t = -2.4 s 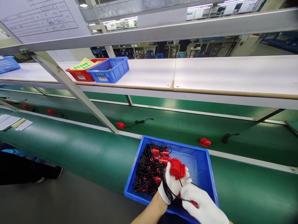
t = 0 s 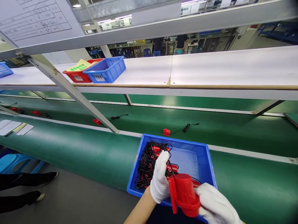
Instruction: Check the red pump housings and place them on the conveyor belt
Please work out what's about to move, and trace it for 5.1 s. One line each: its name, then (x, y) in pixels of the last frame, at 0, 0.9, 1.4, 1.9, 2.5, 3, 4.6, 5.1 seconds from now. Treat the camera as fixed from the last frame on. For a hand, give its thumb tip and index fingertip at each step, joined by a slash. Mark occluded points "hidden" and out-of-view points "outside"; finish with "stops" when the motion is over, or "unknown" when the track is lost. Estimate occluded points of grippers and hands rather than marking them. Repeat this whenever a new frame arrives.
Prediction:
red pump housing with black cord: hidden hidden hidden hidden (239, 129) (176, 125) stops
red pump housing with black cord: hidden hidden hidden hidden hidden hidden (184, 170) (183, 178)
right hand: (200, 208)/(198, 204) (251, 160)/(253, 169) unknown

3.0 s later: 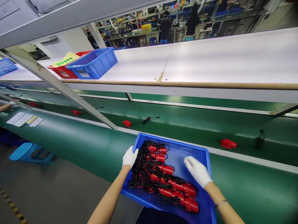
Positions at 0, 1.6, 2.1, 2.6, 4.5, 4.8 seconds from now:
red pump housing with black cord: hidden (169, 186) (164, 200) (166, 214) outside outside
left hand: (137, 149)/(135, 148) (156, 170)/(170, 173) (148, 177)/(169, 175) (167, 211)/(157, 199) (136, 149)/(134, 149) (136, 148)/(133, 148)
right hand: (187, 161)/(186, 161) (170, 193)/(175, 184) (165, 210)/(173, 194) outside/(182, 213) outside outside

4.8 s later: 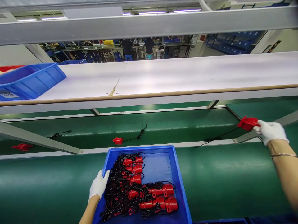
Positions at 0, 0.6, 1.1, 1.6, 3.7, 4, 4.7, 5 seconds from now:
red pump housing with black cord: (248, 124) (201, 134) (190, 137) stops
red pump housing with black cord: (135, 180) (135, 180) (135, 180) (132, 182) (137, 211) (136, 206) outside (157, 172)
left hand: (108, 169)/(105, 171) (108, 169)/(104, 172) (109, 171)/(106, 174) (107, 172)/(107, 174) (109, 205)/(134, 193) outside/(128, 188) (127, 208)/(108, 189) (128, 205)/(139, 198)
right hand: (256, 121)/(257, 126) (203, 129)/(204, 131) (190, 140)/(191, 139) (129, 176)/(132, 172) outside/(139, 197) (140, 222)/(145, 195) outside (163, 178)/(167, 192)

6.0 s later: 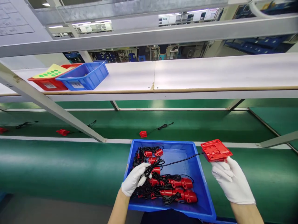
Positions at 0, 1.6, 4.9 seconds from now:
red pump housing with black cord: (216, 151) (210, 132) (146, 134)
red pump housing with black cord: (159, 152) (159, 152) (182, 199)
right hand: (222, 158)/(230, 163) (209, 129)/(210, 129) (198, 203)/(195, 199)

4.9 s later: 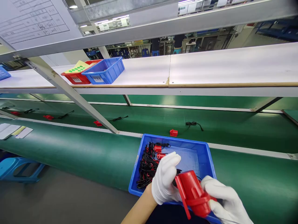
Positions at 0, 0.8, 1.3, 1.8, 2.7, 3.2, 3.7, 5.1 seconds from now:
red pump housing with black cord: (192, 194) (232, 149) (259, 153) outside (152, 125) stops
red pump housing with black cord: (161, 156) (161, 156) (161, 156) (161, 156) (161, 156) (158, 157) (174, 158) (181, 169)
right hand: (209, 201)/(206, 197) (240, 155)/(246, 166) (260, 162)/(273, 175) outside (201, 135)/(201, 135) (157, 158)/(159, 156) (180, 151)/(181, 156) (194, 181)/(192, 168)

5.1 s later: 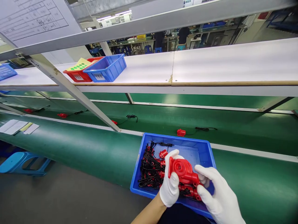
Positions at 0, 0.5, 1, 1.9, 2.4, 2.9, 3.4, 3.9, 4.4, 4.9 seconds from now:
red pump housing with black cord: (183, 172) (190, 188) (199, 163) (250, 146) (241, 137) (238, 134) (221, 134) stops
red pump housing with black cord: (163, 154) (163, 154) (163, 154) (163, 154) (163, 154) (163, 154) (163, 153) (173, 154) (174, 162) (179, 171)
left hand: (175, 172)/(177, 154) (185, 184)/(176, 175) (176, 176)/(187, 173) (173, 169)/(179, 172) (164, 162)/(166, 165) (173, 174)/(174, 181) (175, 178)/(173, 183) (164, 165)/(160, 159) (162, 152)/(172, 152) (163, 157)/(176, 157)
right hand: (196, 184)/(194, 170) (205, 197)/(202, 190) (210, 164)/(217, 177) (258, 153)/(269, 159) unknown

